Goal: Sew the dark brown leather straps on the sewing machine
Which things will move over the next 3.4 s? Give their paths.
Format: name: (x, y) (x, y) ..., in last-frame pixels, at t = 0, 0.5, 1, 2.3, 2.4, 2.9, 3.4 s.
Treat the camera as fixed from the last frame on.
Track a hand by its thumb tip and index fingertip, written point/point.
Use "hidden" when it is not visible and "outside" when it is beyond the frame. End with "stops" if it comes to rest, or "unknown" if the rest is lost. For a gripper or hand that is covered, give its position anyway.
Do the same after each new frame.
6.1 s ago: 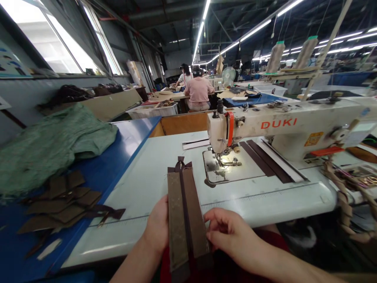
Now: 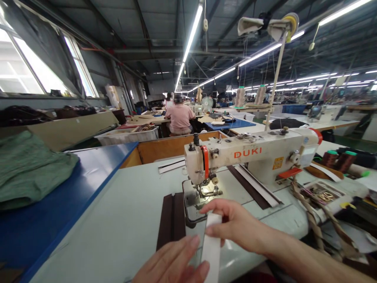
brown zipper panel: (172, 228) (171, 232) (180, 232) (178, 224) (178, 227) (191, 235) (189, 207)
white-backed brown leather strap: (211, 250) (150, 238) (167, 239) (167, 237) (166, 237) (178, 240) (196, 239)
right hand: (203, 234)/(200, 216) (205, 189)/(186, 203) (206, 191)/(185, 209) (179, 249)/(182, 246) (179, 236)/(181, 235) (190, 258)/(190, 233) (196, 255)/(193, 236)

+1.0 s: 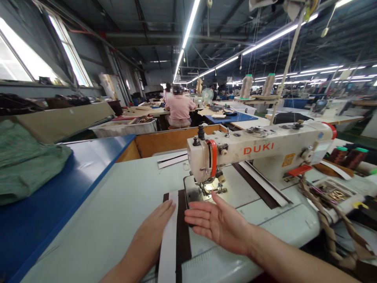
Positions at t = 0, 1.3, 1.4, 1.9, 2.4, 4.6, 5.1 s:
brown zipper panel: (183, 234) (182, 226) (181, 230) (196, 240) (192, 207) (197, 194) (203, 242)
white-backed brown leather strap: (169, 240) (168, 238) (168, 238) (181, 244) (200, 241) (203, 224) (205, 235)
left hand: (165, 224)/(178, 207) (161, 224)/(175, 206) (161, 223)/(175, 206) (177, 233)/(189, 216) (190, 228)/(202, 215) (188, 221)/(202, 208) (192, 218)/(202, 209)
right hand: (212, 190)/(188, 209) (183, 253)/(185, 249) (182, 239)/(184, 237) (195, 263)/(194, 235) (200, 259)/(197, 238) unknown

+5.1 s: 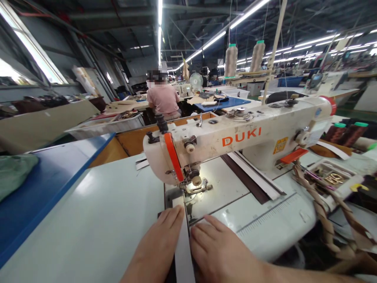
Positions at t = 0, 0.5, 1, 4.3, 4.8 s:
brown zipper panel: (172, 267) outside (180, 264) (172, 243) (171, 234)
white-backed brown leather strap: (183, 248) (182, 263) (189, 241) (190, 238) (189, 233)
left hand: (168, 229)/(183, 214) (176, 231)/(187, 217) (179, 215)/(190, 202) unknown
right hand: (187, 256)/(191, 248) (184, 247)/(192, 247) (188, 227)/(196, 228) outside outside

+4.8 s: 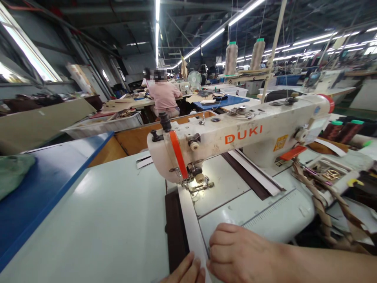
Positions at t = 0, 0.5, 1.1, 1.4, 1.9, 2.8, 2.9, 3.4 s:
brown zipper panel: (176, 230) (173, 202) (172, 187) (171, 185) (146, 239) outside outside outside
white-backed brown leather strap: (193, 228) (187, 202) (184, 187) (184, 184) (165, 227) outside outside outside
right hand: (217, 281)/(222, 276) (203, 227)/(207, 228) (193, 204)/(196, 204) (195, 203)/(198, 206) (201, 205)/(197, 209) (179, 254)/(169, 227) (166, 261)/(161, 225) (164, 235)/(160, 241)

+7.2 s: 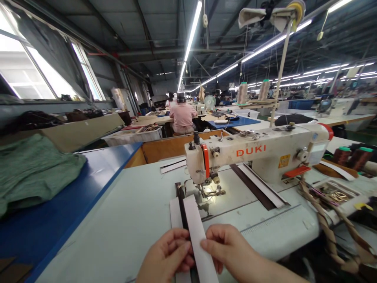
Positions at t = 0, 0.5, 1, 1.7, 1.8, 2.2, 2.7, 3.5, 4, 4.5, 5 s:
brown zipper panel: (184, 222) (193, 235) (191, 219) (201, 236) (203, 237) (202, 233) (202, 226) (202, 223) (203, 227) (194, 242) (207, 229)
white-backed brown leather strap: (176, 222) (174, 213) (172, 206) (184, 211) (185, 211) (184, 208) (185, 205) (184, 204) (183, 205) (184, 204) (190, 198)
white-backed brown leather strap: (199, 240) (180, 238) (183, 229) (195, 246) (199, 246) (198, 239) (198, 231) (198, 224) (199, 228) (201, 235) (206, 226)
right hand: (196, 242)/(207, 254) (195, 258)/(190, 235) (191, 250)/(193, 246) (197, 254)/(196, 232) (199, 259)/(197, 235) (199, 250)/(196, 230) (197, 250)/(197, 240) (198, 238)/(198, 238) (200, 238)/(202, 234) (201, 236)/(206, 235) (206, 225)/(212, 226)

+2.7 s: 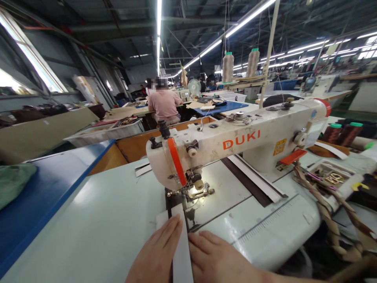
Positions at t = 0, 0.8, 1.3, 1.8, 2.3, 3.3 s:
brown zipper panel: (188, 240) (187, 236) (189, 241) (177, 267) (194, 243) (188, 242)
white-backed brown leather strap: (162, 220) (162, 218) (161, 219) (161, 219) (169, 209) (171, 203)
white-backed brown leather strap: (181, 252) (181, 242) (182, 247) (184, 258) (191, 243) (193, 243)
left hand: (166, 249)/(185, 221) (167, 250)/(184, 221) (165, 247)/(183, 225) (172, 243)/(186, 223) (181, 230)/(192, 214) (186, 220)/(192, 204)
right hand: (181, 278)/(182, 261) (182, 263)/(183, 258) (183, 265)/(186, 256) (185, 259)/(192, 256) (191, 241)/(199, 240) (191, 229)/(198, 230)

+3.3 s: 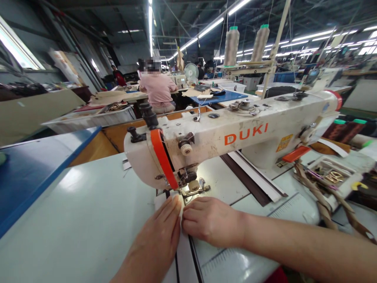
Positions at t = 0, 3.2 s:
right hand: (183, 232)/(191, 231) outside

